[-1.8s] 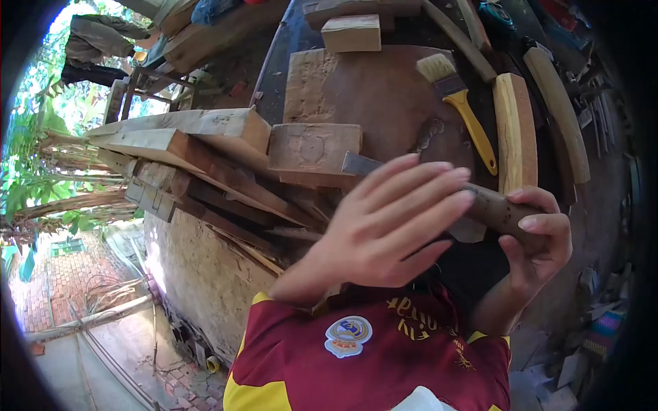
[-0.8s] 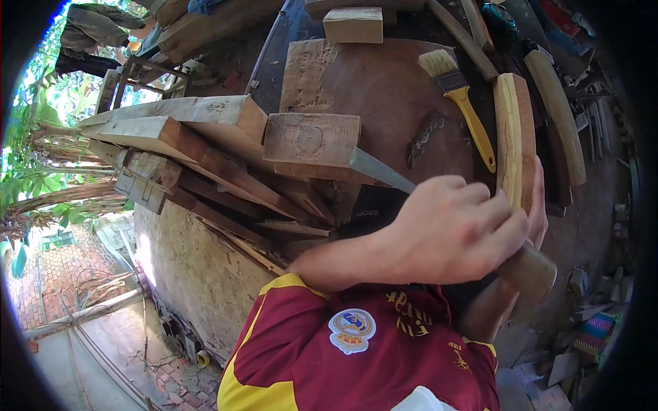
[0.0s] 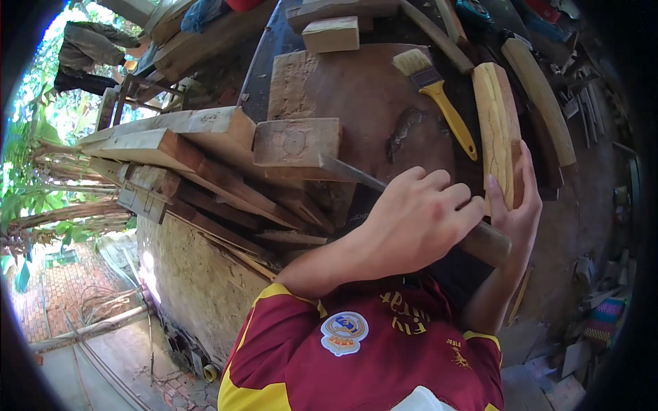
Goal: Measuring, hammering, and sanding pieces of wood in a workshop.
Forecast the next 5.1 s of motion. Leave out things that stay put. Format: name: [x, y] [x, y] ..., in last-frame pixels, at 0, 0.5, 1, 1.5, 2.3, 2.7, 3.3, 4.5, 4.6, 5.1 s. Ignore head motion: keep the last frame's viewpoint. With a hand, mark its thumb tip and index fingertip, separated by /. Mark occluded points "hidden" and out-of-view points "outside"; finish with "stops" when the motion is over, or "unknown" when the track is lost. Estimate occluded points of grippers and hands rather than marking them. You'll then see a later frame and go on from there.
chisel with wooden handle: [416, 203] [425, 210] [429, 209] [431, 193] [434, 195] [430, 194] [423, 206] [419, 206] [418, 219] [418, 223]
yellow wood piece with wavy drawing: [499, 134] [504, 130] [566, 198] [542, 217] [552, 244] [552, 245] [547, 244] [542, 239] stops
left hand: [442, 234]/[475, 203] [457, 240]/[477, 220] [460, 239]/[465, 222] [457, 222]/[464, 201] [458, 220]/[465, 198] [462, 220]/[462, 199] [447, 238]/[456, 216] [439, 242]/[450, 216] [441, 255]/[453, 230] [441, 262]/[457, 235]
right hand: [496, 176]/[522, 139] [500, 172]/[527, 138] [524, 249]/[531, 182] [485, 246]/[530, 234] [492, 254]/[535, 249] [490, 257]/[535, 249] [480, 260]/[528, 246] [477, 260]/[522, 251] [475, 265]/[513, 258] [472, 264]/[506, 259]

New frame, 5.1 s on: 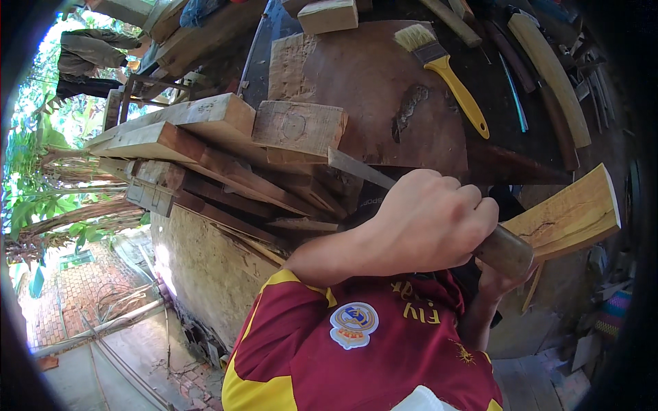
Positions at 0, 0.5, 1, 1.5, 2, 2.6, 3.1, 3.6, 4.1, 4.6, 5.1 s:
chisel with wooden handle: [430, 207] [433, 195] [422, 168] [420, 169] [386, 154] [304, 159] [291, 142] [272, 175] [331, 235] [452, 243] [447, 194]
yellow wood piece with wavy drawing: [557, 224] [557, 229] [537, 209] [529, 227] [532, 220] [504, 200] [477, 174] [418, 161] [366, 95] [387, 95] [387, 95]
short wood block with circle mark: [299, 127] [299, 127] [299, 127] [299, 127] [299, 127] [299, 127] [314, 131] [294, 157] [372, 205] [489, 214] [513, 141]
left hand: [454, 248]/[471, 220] [454, 230]/[465, 205] [446, 182]/[447, 161] [429, 177]/[426, 160] [392, 160]/[386, 145] [319, 156]/[311, 140] [309, 157]/[314, 97] [301, 188]/[272, 119] [351, 239]/[356, 169] [443, 251]/[494, 129] [450, 213]/[501, 193]
right hand: [487, 250]/[522, 246] [494, 250]/[539, 241] [470, 242]/[515, 228] [452, 244]/[496, 228] [457, 238]/[503, 230] [501, 253]/[484, 200] [465, 231]/[461, 166] [427, 266]/[427, 180] [400, 100]/[428, 101] [470, 296]/[494, 198] [493, 165]/[536, 142]

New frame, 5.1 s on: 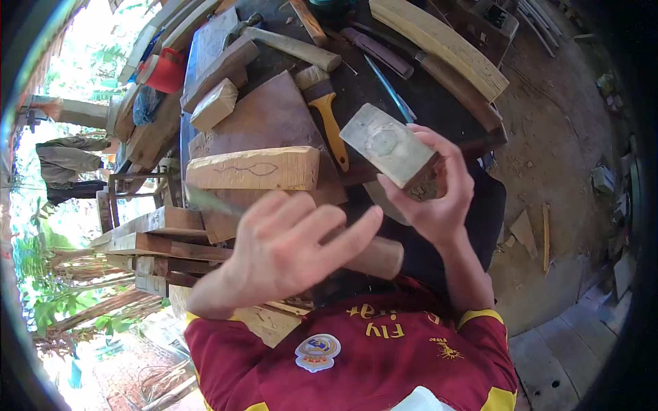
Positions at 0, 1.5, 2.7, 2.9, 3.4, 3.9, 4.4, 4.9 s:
chisel with wooden handle: [303, 238] [283, 60] stops
yellow wood piece with wavy drawing: [253, 170] [265, 170] [274, 161] [276, 160] [275, 156] [247, 158] [242, 149] [238, 151]
short wood block with circle mark: [388, 146] [379, 124] stops
metal nail: [350, 67] [350, 67] [350, 67] [350, 67] [350, 67] [380, 78] [421, 97] [379, 108]
left hand: [330, 246]/[370, 212] [258, 196]/[232, 150] [257, 201]/[225, 162] [258, 199]/[226, 167] [260, 197]/[225, 176] [233, 201]/[200, 189] [222, 187]/[190, 179] [349, 134]/[376, 84]
right hand: [386, 176]/[420, 130] [414, 83]/[414, 71] [373, 59]/[372, 43] [389, 54]/[388, 31] [382, 67]/[383, 56] [374, 60]/[370, 54] [426, 128]/[423, 113] [431, 200]/[433, 185]

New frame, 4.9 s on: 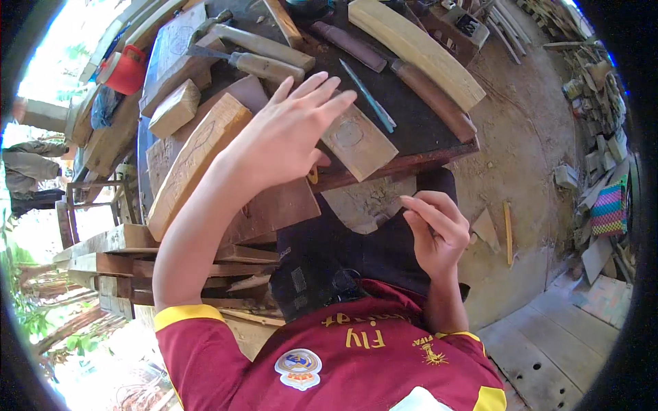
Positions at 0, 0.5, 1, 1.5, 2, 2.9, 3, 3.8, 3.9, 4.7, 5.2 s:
short wood block with circle mark: [353, 137] [280, 177] [278, 182] [278, 186] [280, 174] stops
metal nail: [357, 119] [310, 134] [260, 152] hidden hidden [270, 164] [270, 164] hidden hidden hidden [266, 164]
long curved pale wood piece: [419, 49] [419, 49] [419, 49] [419, 49] [419, 49] [413, 36] [414, 35] [325, 154] [326, 155] [435, 44] [420, 51]
left hand: [317, 143]/[348, 92] [284, 201]/[248, 154] [285, 207]/[245, 166] [285, 211]/[246, 168] [265, 185]/[257, 167] [278, 174]/[267, 176] [278, 173]/[268, 176] [272, 185]/[263, 169] [273, 186]/[264, 171] [279, 175]/[270, 172] [276, 174]/[265, 168]
right hand: [404, 209]/[405, 195] [417, 194]/[412, 185] [273, 158]/[281, 151] [277, 169]/[273, 165] [258, 197]/[257, 171] [436, 63]/[461, 52] [439, 62]/[465, 49] [409, 196]/[430, 123] [408, 198]/[429, 126] [464, 70]/[485, 65] [372, 45]/[389, 30]

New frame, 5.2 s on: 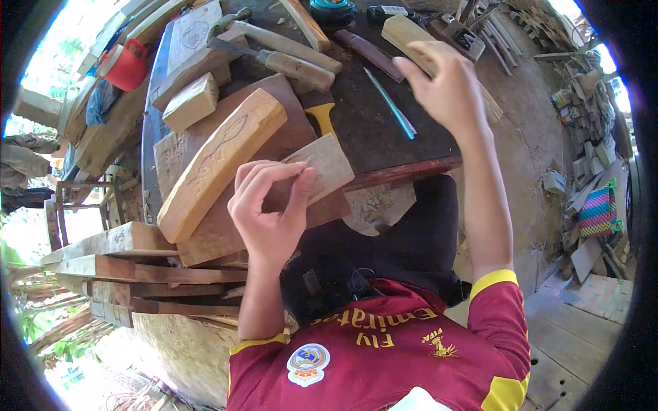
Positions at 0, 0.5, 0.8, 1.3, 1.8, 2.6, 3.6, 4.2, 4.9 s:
short wood block with circle mark: [313, 172] [313, 172] [306, 195] [292, 221] [290, 191] [281, 196] [300, 208] stops
metal nail: [308, 161] [296, 177] [287, 188] stops
blue tape measure: [332, 10] [332, 10] [332, 10] [332, 10] [332, 10] hidden [392, 232] [382, 271] [363, 266]
left hand: [307, 173]/[297, 167] [300, 198]/[264, 142] [308, 216]/[270, 175] [295, 246]/[255, 206] [292, 219]/[270, 177] [268, 201]/[261, 185] [304, 242]/[287, 205] [334, 277]/[319, 242] [262, 227]/[258, 202]
right hand: [399, 58]/[413, 45] [326, 151]/[327, 115] [331, 207]/[337, 143] [321, 235]/[328, 170] [393, 58]/[404, 47] [319, 0]/outside [390, 265]/[393, 196] [364, 306]/[383, 237] [336, 290]/[374, 249]

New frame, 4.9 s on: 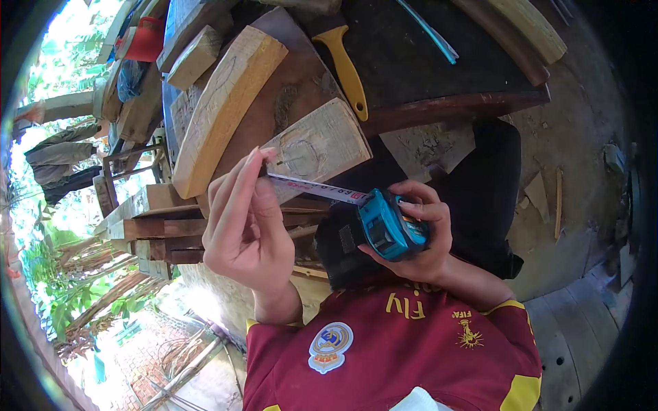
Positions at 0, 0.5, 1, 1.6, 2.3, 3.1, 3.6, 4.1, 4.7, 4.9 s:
short wood block with circle mark: [313, 149] [313, 149] [313, 149] [313, 149] [303, 147] [294, 145] [277, 119] stops
blue tape measure: [392, 224] [388, 219] [384, 212] [380, 211] [403, 221] [432, 206] [429, 173] [387, 194] [376, 178] [393, 125]
left hand: [262, 179]/[253, 152] [266, 180]/[266, 156] [269, 177]/[268, 152] [308, 190]/[265, 145] [314, 184]/[252, 136] [303, 178]/[279, 160] [364, 199]/[342, 160] [339, 187]/[330, 158] [291, 168]/[284, 149] [261, 158]/[249, 140]
right hand: [363, 248]/[404, 205] [362, 244]/[399, 198] [359, 238]/[391, 188] [354, 238]/[389, 185] [378, 237]/[425, 204] [423, 231]/[434, 171] [425, 200]/[441, 117] [386, 211]/[376, 146] [372, 199]/[347, 142] [403, 144]/[381, 96]

